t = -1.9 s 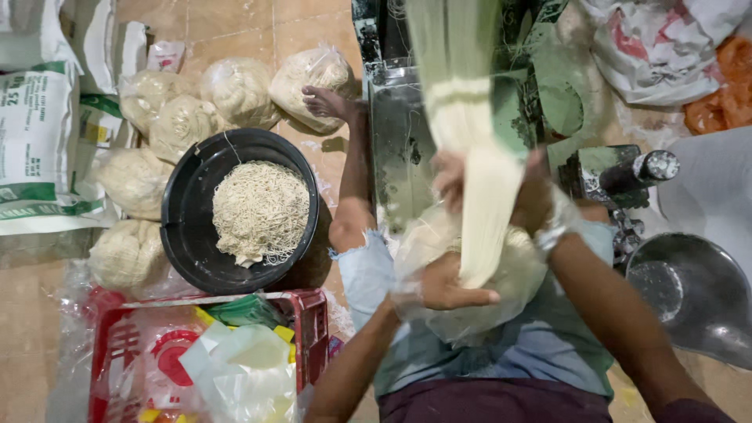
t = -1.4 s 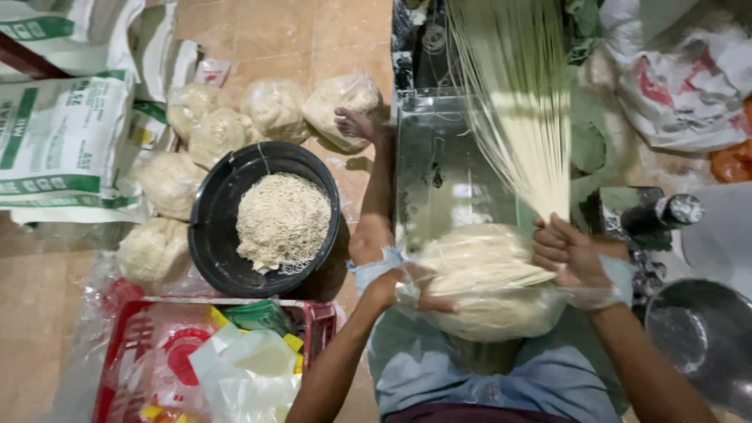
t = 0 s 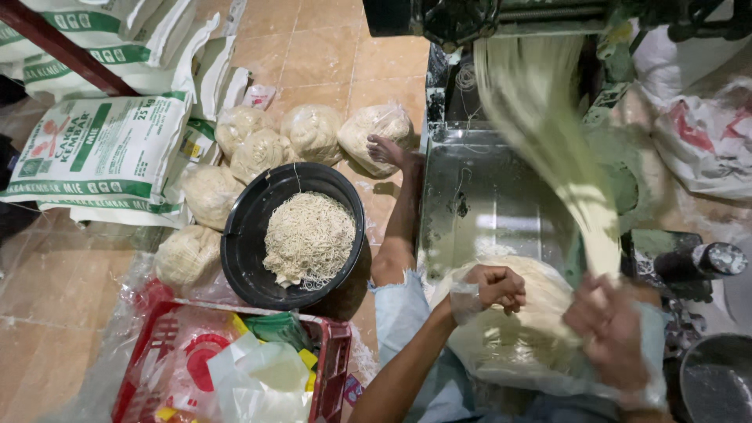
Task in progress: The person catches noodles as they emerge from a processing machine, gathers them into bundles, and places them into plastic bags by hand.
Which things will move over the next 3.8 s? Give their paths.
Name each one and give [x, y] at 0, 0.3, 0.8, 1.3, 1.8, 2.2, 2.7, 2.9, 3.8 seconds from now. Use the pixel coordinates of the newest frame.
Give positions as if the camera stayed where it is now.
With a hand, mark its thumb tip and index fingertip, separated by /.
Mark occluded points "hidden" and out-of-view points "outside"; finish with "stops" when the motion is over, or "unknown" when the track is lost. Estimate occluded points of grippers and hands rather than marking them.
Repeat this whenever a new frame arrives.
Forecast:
bundle of long pale noodles: [570, 170] [492, 224] [482, 196] [493, 214] [477, 199] [596, 197] [575, 180] [578, 192] [534, 200]
clear plastic bag of noodles: [517, 329] [526, 331] [525, 325] [538, 324] [525, 321] [527, 318] [515, 316] [515, 319] [521, 321]
left hand: [522, 287]/[525, 302] [461, 251]/[516, 253] [465, 287]/[484, 265] [495, 302]/[489, 290] [484, 274]/[494, 267] [504, 338]/[495, 324] [471, 353]/[477, 305] [496, 325]/[512, 302] [514, 301]/[520, 310]
right hand: [603, 286]/[597, 296] [512, 410]/[521, 419] [582, 335]/[569, 301] [580, 349]/[569, 309] [576, 251]/[529, 265] [691, 186]/[583, 168] [610, 268]/[600, 282] [595, 296]/[584, 315] [617, 277]/[608, 287]

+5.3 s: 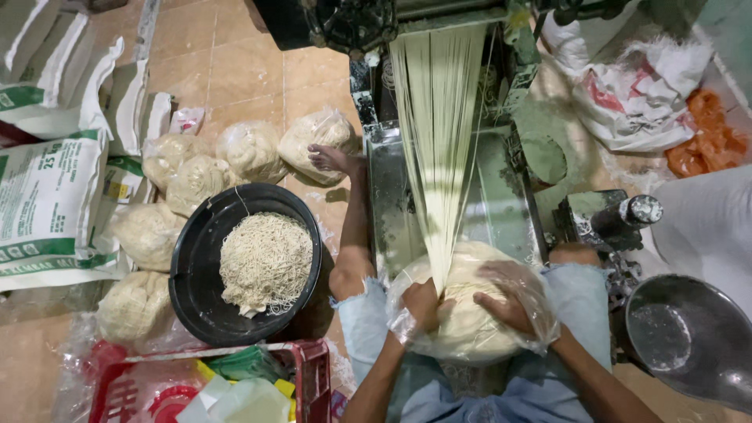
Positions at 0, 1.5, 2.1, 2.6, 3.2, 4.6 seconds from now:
bundle of long pale noodles: [441, 188] [503, 167] [492, 196] [502, 168] [426, 193] [517, 219]
left hand: [455, 308]/[441, 302] [423, 318]/[415, 312] [483, 327]/[462, 302] [478, 280]/[489, 280] [425, 236]/[440, 228] [473, 328]/[463, 312]
right hand: [475, 304]/[478, 283] [555, 228]/[522, 236] [524, 302]/[533, 316] [551, 241]/[549, 260] [524, 300]/[528, 312] [610, 169]/[521, 146]

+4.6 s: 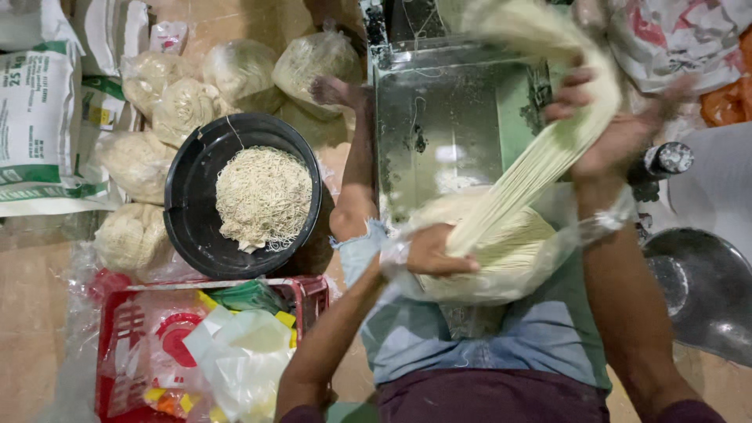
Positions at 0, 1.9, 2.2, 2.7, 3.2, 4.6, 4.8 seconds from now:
bundle of long pale noodles: [546, 159] [473, 204] [427, 180] [464, 160] [470, 159] [447, 158] [445, 157]
clear plastic bag of noodles: [488, 253] [496, 281] [491, 255] [490, 260] [495, 255] [484, 249] [482, 249]
left hand: [481, 275]/[470, 257] [451, 212]/[463, 206] [412, 178]/[433, 163] [490, 220]/[456, 211] [493, 233]/[464, 223] [463, 220]/[461, 223] [472, 217]/[455, 217]
right hand: [681, 96]/[568, 65] [499, 313]/[502, 330] [550, 254]/[546, 215] [505, 251]/[500, 223] [508, 234]/[513, 221] [483, 253]/[489, 230] [479, 244]/[486, 230]

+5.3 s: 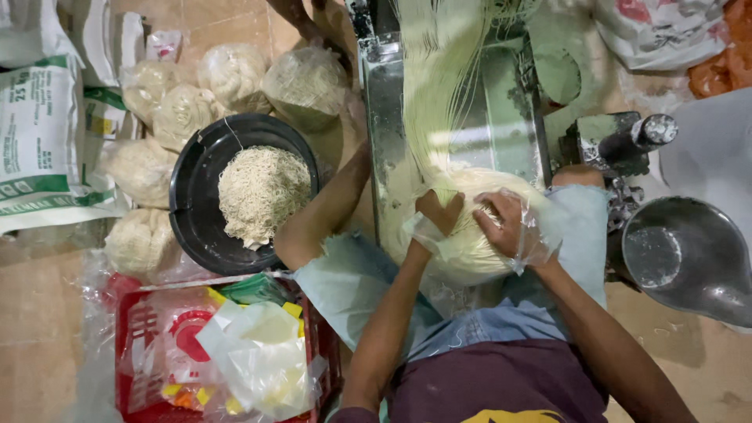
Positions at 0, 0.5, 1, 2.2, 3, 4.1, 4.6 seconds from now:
bundle of long pale noodles: [437, 135] [430, 141] [537, 134] [419, 190] [446, 155] [508, 83] [505, 108]
clear plastic bag of noodles: [476, 229] [471, 231] [484, 228] [483, 232] [474, 231] [470, 229] [461, 239]
left hand: [469, 200]/[447, 205] [436, 198]/[452, 175] [470, 247]/[456, 177] [387, 166]/[405, 157] [474, 232]/[452, 211] [438, 274]/[450, 227] [492, 246]/[485, 200]
right hand: [471, 216]/[476, 206] [518, 201]/[495, 188] [642, 68]/[556, 51] [534, 249]/[519, 234] [474, 251]/[465, 220] [560, 155]/[534, 162] [532, 215]/[539, 231]

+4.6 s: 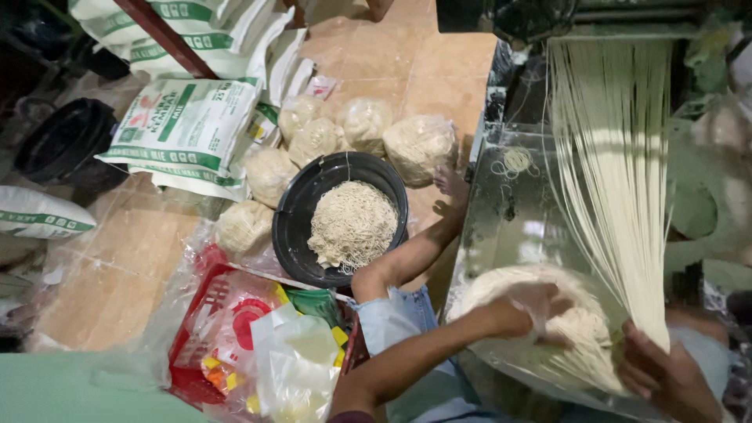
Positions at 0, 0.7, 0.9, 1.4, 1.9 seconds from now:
bundle of long pale noodles: [623, 217] [602, 211] [658, 215] [513, 196] [530, 230]
clear plastic bag of noodles: [538, 329] [555, 333] [553, 336] [567, 324] [573, 320]
left hand: [572, 348]/[575, 300] [584, 321]/[593, 320] [573, 287]/[605, 316] [500, 221]/[517, 212] [513, 326]/[483, 301]
right hand: [628, 334]/[632, 354] [702, 312]/[688, 323] [635, 343]/[624, 351] [642, 327]/[633, 328] [730, 379]/[672, 354]

